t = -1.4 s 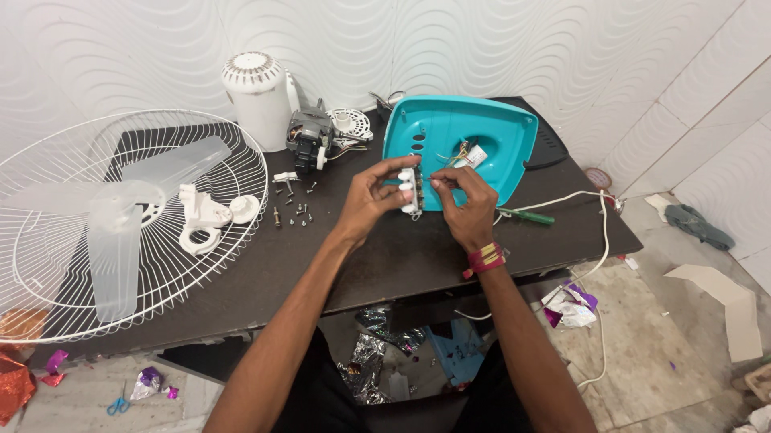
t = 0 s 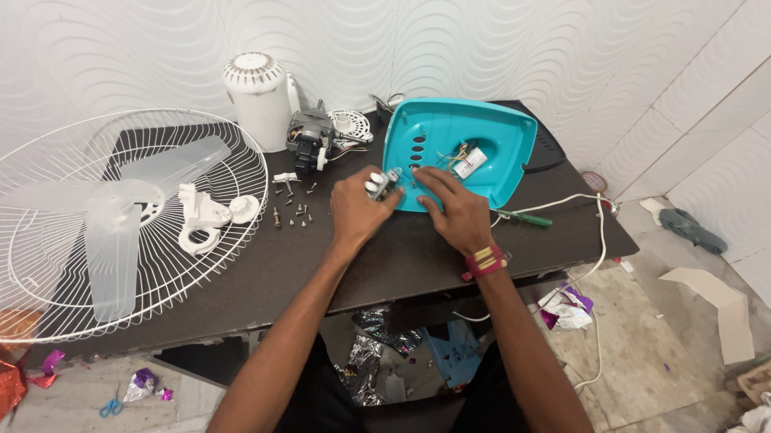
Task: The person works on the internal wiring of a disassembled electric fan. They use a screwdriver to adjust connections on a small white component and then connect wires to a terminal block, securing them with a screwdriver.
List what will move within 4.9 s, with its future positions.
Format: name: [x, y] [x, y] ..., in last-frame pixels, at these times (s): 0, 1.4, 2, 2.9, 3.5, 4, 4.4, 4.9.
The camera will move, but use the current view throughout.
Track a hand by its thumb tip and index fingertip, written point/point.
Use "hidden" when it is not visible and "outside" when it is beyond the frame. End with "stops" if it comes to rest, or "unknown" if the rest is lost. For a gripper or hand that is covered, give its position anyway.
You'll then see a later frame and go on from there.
push-button switch block: [384, 184] hidden hidden hidden hidden [397, 201] [402, 200] [397, 220]
left hand: [402, 189]/[387, 183] [419, 204]/[415, 194] [422, 202]/[414, 197] [419, 210]/[415, 202] [417, 205]/[415, 198] [419, 197]/[419, 190] [418, 194]/[417, 190] [412, 179]/[415, 183]
right hand: [418, 197]/[415, 171] [427, 197]/[429, 193] [426, 200]/[427, 196] [426, 206]/[428, 204] [429, 202]/[430, 201] [428, 196]/[429, 193] [428, 195]/[430, 190] [544, 264]/[542, 261]

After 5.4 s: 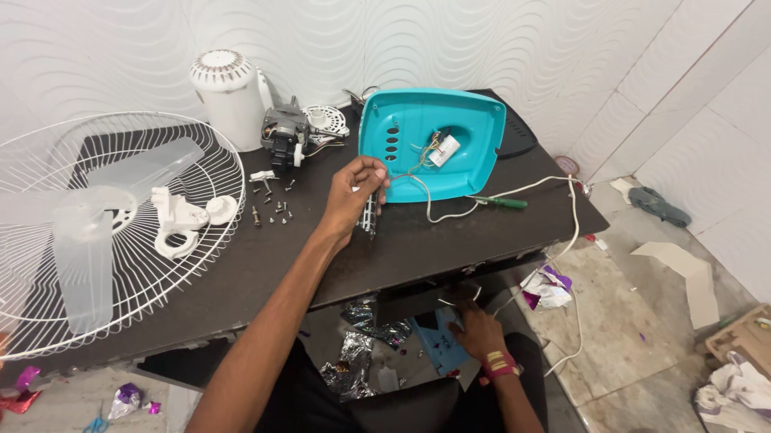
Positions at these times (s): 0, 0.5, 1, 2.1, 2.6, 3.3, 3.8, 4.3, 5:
push-button switch block: [369, 210] [369, 212] [366, 207] [375, 192] [367, 209] [368, 188] [367, 183] [371, 191] [372, 187]
dark desk drawer: [453, 290] [474, 331] [460, 307] [436, 290] stops
left hand: [383, 171]/[386, 173] [386, 172]/[387, 171] [378, 175]/[378, 171] [394, 190]/[390, 170] [385, 180]/[382, 168] [366, 190]/[353, 157] [375, 169]/[372, 141] [371, 182]/[380, 160] [378, 182]/[382, 157]
right hand: [451, 325]/[458, 302] [486, 375]/[483, 370] [471, 338]/[478, 332] [405, 190]/[404, 186] [390, 188]/[392, 177] [396, 181]/[396, 176] [392, 184]/[395, 176] stops

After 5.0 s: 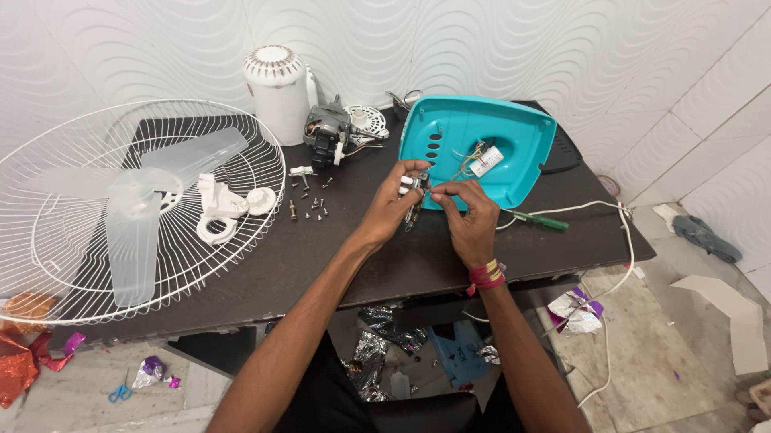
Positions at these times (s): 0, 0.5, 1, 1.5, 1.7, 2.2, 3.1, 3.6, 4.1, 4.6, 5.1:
push-button switch block: [414, 195] [415, 195] [415, 196] [414, 187] [413, 187] [416, 187] [419, 189] [400, 177] [409, 169] [423, 166] [427, 167]
left hand: [421, 191]/[427, 165] [422, 193]/[428, 167] [423, 193]/[430, 169] [424, 196]/[430, 171] [425, 196]/[429, 169] [422, 192]/[422, 165] [428, 206]/[429, 169] [410, 172]/[405, 152] [417, 185]/[407, 140] [434, 173]/[426, 139] [431, 174]/[432, 144]
right hand: [434, 193]/[437, 189] [433, 194]/[436, 190] [432, 196]/[434, 191] [431, 196]/[434, 192] [432, 196]/[437, 194] [434, 194]/[450, 190] [432, 190]/[435, 190] [492, 177]/[499, 171] [466, 170]/[462, 159] [455, 176]/[457, 165] [452, 177]/[455, 168]

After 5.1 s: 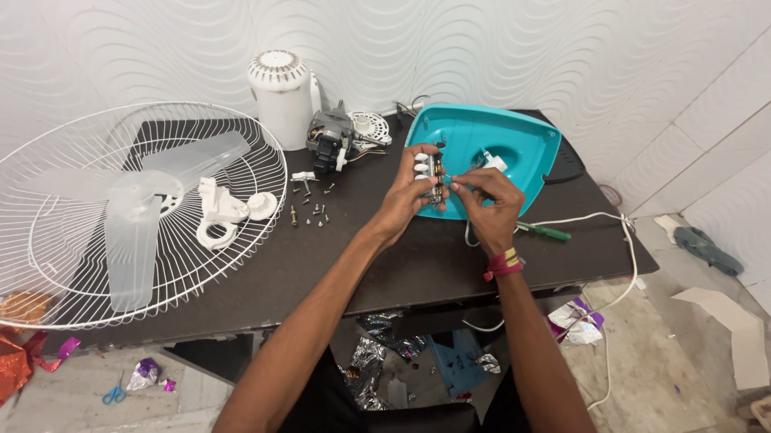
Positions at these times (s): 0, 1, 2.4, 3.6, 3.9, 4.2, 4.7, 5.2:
push-button switch block: [429, 173] [428, 177] [426, 178] [426, 183] [426, 184] [430, 187] stops
left hand: [433, 180]/[434, 151] [437, 184]/[439, 155] [436, 186]/[437, 159] [433, 194]/[437, 162] [433, 194]/[438, 163] [434, 187]/[441, 166] [429, 187]/[439, 166] [429, 188]/[435, 178]
right hand: [455, 184]/[457, 175] [449, 190]/[455, 181] [461, 198]/[467, 186] [447, 201]/[460, 188] [452, 195]/[461, 191] [450, 196]/[462, 187] [454, 197]/[454, 192] [458, 198]/[472, 201]

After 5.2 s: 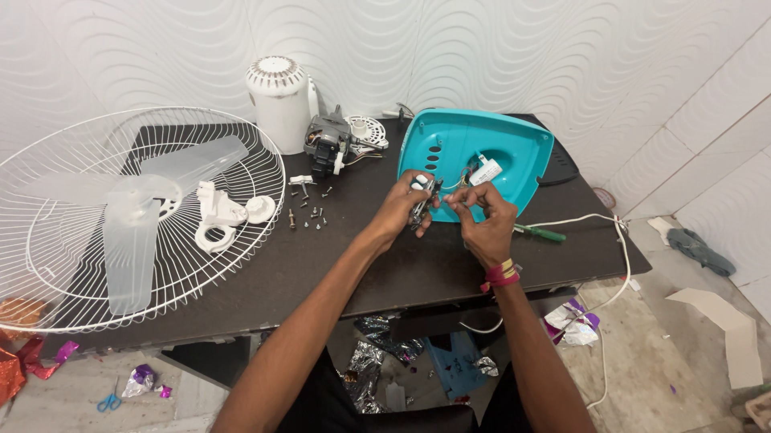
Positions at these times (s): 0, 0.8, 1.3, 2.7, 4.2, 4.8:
push-button switch block: [424, 195] [427, 198] [426, 198] [438, 192] [444, 197] [435, 194]
right hand: [454, 200]/[467, 204] [451, 202]/[469, 200] [452, 201]/[469, 199] [444, 200]/[448, 192] [465, 195]/[458, 187] [461, 195]/[468, 186]

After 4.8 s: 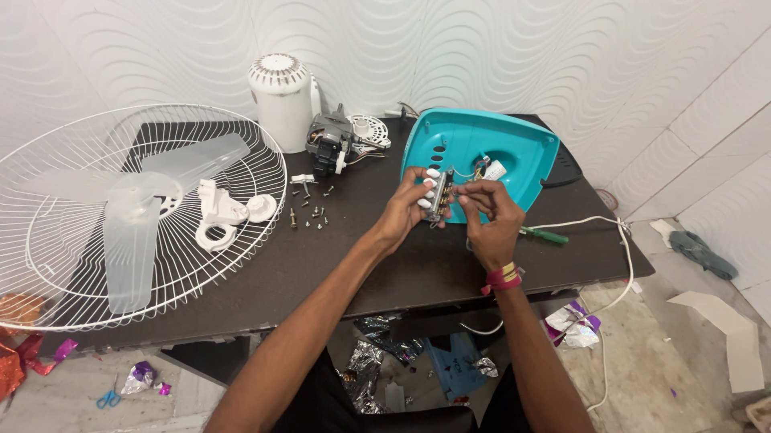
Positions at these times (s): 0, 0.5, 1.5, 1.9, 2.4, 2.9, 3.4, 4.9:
left hand: [427, 181]/[433, 179] [418, 173]/[434, 187] [416, 179]/[442, 198] [417, 181]/[442, 199] [416, 181]/[440, 200] [422, 179]/[436, 194] [434, 195]/[438, 194] [446, 200]/[434, 185]
right hand: [463, 196]/[470, 188] [462, 197]/[479, 204] [456, 198]/[475, 209] stops

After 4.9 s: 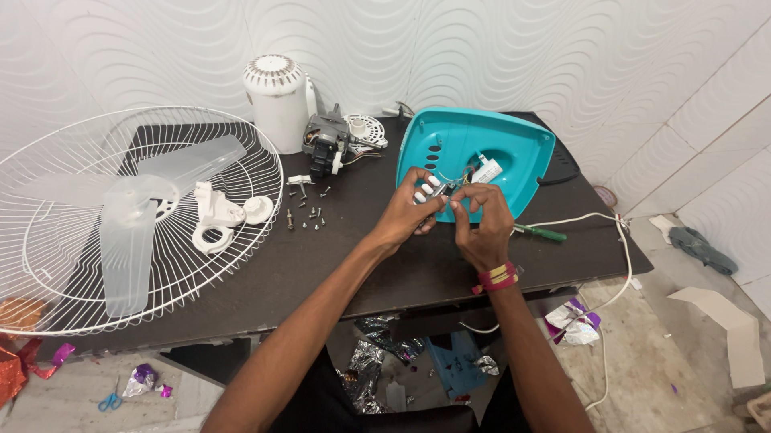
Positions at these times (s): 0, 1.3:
left hand: [445, 199]/[433, 184] [450, 208]/[444, 170]

